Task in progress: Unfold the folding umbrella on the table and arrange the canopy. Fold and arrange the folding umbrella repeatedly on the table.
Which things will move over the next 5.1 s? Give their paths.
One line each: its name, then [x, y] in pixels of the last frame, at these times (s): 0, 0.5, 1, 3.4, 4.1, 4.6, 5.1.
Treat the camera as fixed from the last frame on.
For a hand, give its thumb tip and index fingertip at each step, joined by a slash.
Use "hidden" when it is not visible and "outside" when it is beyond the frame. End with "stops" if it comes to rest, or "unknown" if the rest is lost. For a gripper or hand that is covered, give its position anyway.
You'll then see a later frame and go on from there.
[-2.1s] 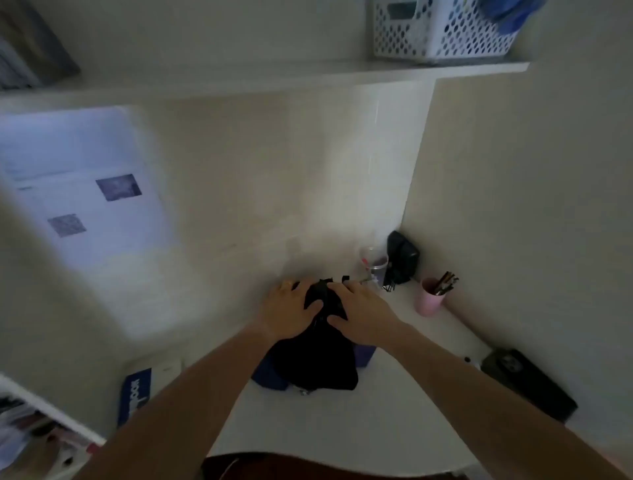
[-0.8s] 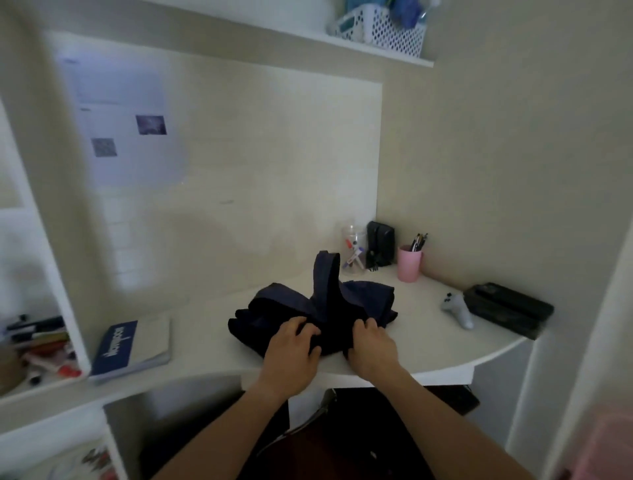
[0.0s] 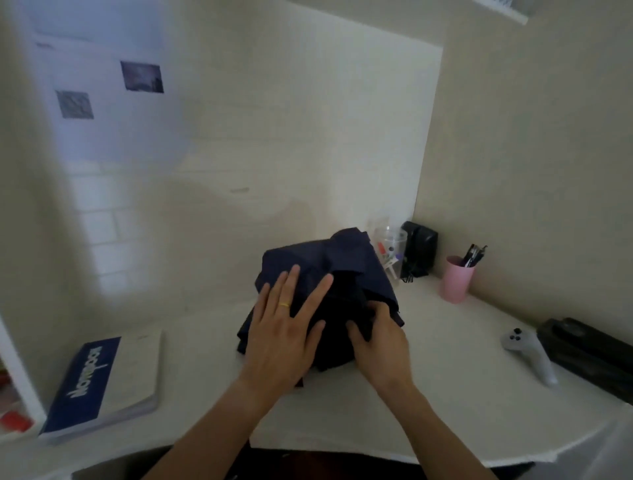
navy blue folding umbrella: [324, 297] [386, 179] [398, 160] [303, 308] [302, 329] [301, 319] [296, 316]
left hand: [324, 319]/[323, 277] [290, 208]/[247, 138] [255, 188]/[231, 155] [284, 308]/[284, 302] [296, 376]/[307, 428] [279, 303]/[305, 316] [305, 360]/[296, 357]
right hand: [353, 320]/[366, 305] [388, 246]/[382, 249] [409, 225]/[408, 216] [279, 344]/[273, 339] [354, 406]/[344, 400] [331, 372]/[334, 359] [324, 404]/[325, 386]

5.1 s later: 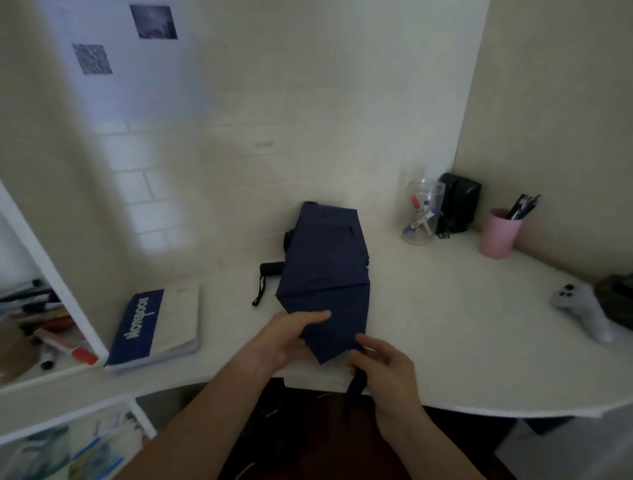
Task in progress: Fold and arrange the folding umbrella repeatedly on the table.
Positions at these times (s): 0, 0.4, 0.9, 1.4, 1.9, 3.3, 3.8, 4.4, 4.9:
navy blue folding umbrella: [324, 272] [322, 280] [319, 282] [320, 284] [324, 286] [324, 288] stops
left hand: [334, 314]/[326, 312] [322, 359]/[314, 351] [311, 364]/[285, 328] [311, 342]/[319, 325] [300, 291]/[291, 286] [304, 330]/[294, 344] [308, 360]/[303, 337] [300, 331]/[297, 308] [300, 366]/[290, 321]
right hand: [353, 355]/[354, 339] [347, 406]/[350, 398] [360, 331]/[364, 326] [341, 327]/[337, 309] [344, 282]/[351, 265] [349, 327]/[363, 313] [329, 338]/[321, 318] [332, 359]/[329, 342] [324, 345]/[319, 314]

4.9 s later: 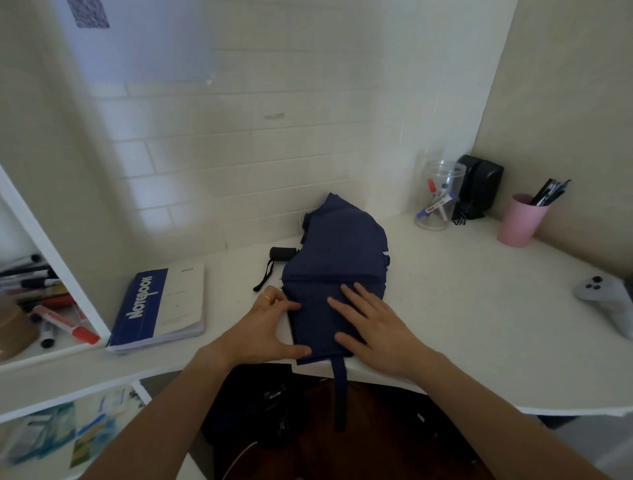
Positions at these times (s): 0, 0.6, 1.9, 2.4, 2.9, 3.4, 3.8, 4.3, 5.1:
navy blue folding umbrella: [336, 275] [337, 274] [339, 283] [337, 284] [337, 289] [337, 287] stops
left hand: [310, 352]/[300, 305] [326, 340]/[336, 308] [315, 320]/[298, 346] [309, 330]/[292, 353] [298, 330]/[282, 353] [296, 346]/[283, 361] [326, 335]/[333, 313] [317, 346]/[327, 312] [319, 346]/[321, 313]
right hand: [336, 331]/[330, 298] [357, 238]/[376, 236] [364, 296]/[368, 310] [362, 324]/[378, 308] [378, 351]/[374, 332] [337, 339]/[331, 310] [335, 352]/[338, 311] [367, 265]/[380, 255] [371, 312]/[360, 315]

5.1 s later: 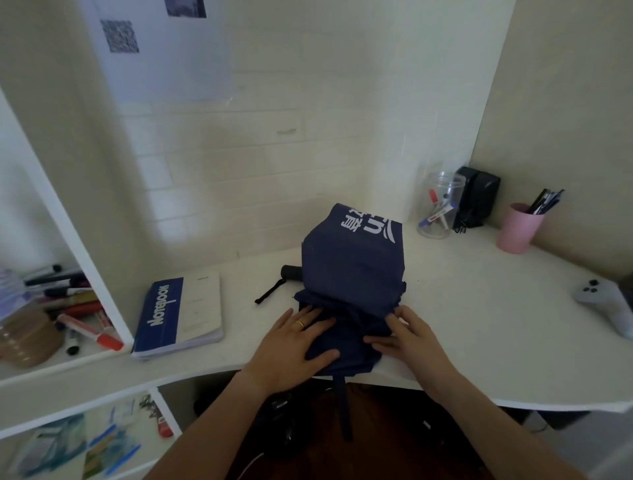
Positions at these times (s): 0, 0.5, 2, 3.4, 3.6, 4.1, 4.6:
navy blue folding umbrella: [350, 289] [350, 290] [348, 301] [349, 295] [348, 302] [340, 303] [345, 309]
left hand: [337, 348]/[336, 318] [333, 297]/[323, 280] [318, 345]/[323, 340] [338, 354]/[344, 326] [338, 354]/[345, 326] [338, 355]/[346, 326] [277, 323]/[278, 322]
right hand: [385, 315]/[374, 318] [391, 311]/[383, 320] [375, 336]/[373, 332] [364, 323]/[361, 306] [383, 248]/[396, 261] [374, 312]/[375, 305] [376, 342]/[368, 328]

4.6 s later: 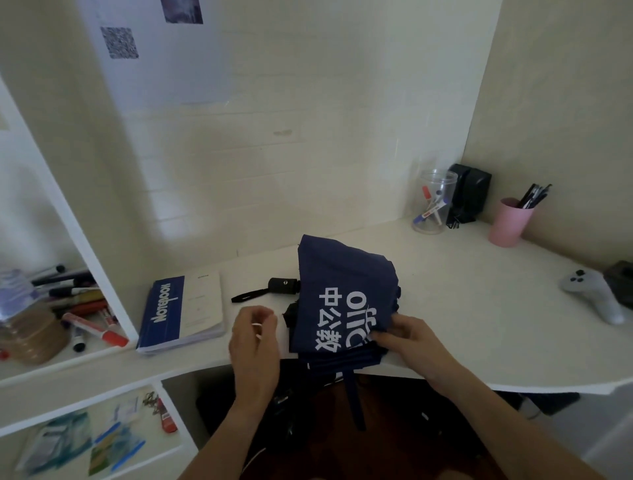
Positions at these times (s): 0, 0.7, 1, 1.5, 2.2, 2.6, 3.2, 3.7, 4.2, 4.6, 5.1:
left hand: [277, 317]/[278, 316] [317, 330]/[320, 322] [314, 345]/[310, 327] [322, 356]/[310, 327] [339, 333]/[339, 300] [341, 331]/[354, 307] [342, 345]/[366, 322] [348, 344]/[371, 325] [347, 341]/[337, 310] [320, 291]/[306, 271] [324, 326]/[311, 333]
right hand: [372, 333]/[364, 320] [376, 320]/[368, 330] [378, 332]/[394, 337] [345, 338]/[339, 313] [346, 345]/[342, 308] [354, 261]/[353, 240] [363, 284]/[359, 270] [377, 265]/[395, 260] [376, 298]/[373, 294] [375, 312]/[368, 304] [379, 332]/[369, 308]

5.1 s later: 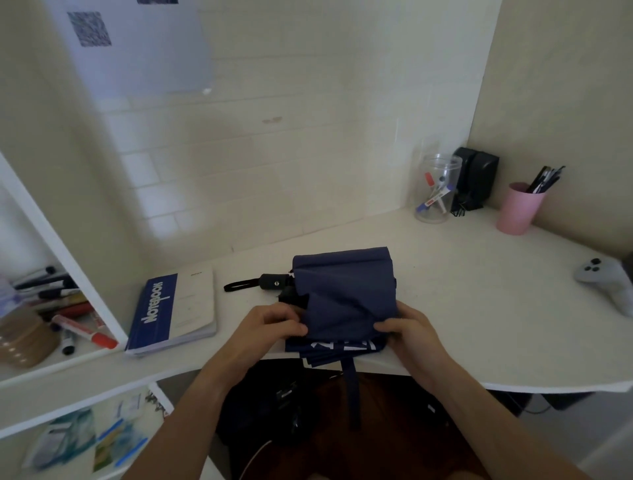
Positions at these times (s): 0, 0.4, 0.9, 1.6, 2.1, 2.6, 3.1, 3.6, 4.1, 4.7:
navy blue folding umbrella: [340, 301] [336, 303] [337, 306] [338, 304] [338, 304] [339, 306] [336, 289] [336, 309] stops
left hand: [314, 327]/[302, 334] [296, 315]/[299, 338] [298, 339]/[293, 359] [336, 349]/[345, 318] [335, 332]/[339, 324] [335, 351]/[354, 321] [336, 351]/[359, 326] [338, 350]/[347, 333] [314, 332]/[314, 315] [318, 348]/[344, 321]
right hand: [376, 329]/[366, 305] [371, 304]/[365, 322] [366, 319]/[374, 342] [361, 335]/[351, 322] [366, 332]/[358, 306] [373, 254]/[385, 264] [378, 244]/[375, 235] [383, 341]/[376, 337] [378, 314]/[375, 322] [356, 327]/[343, 299]

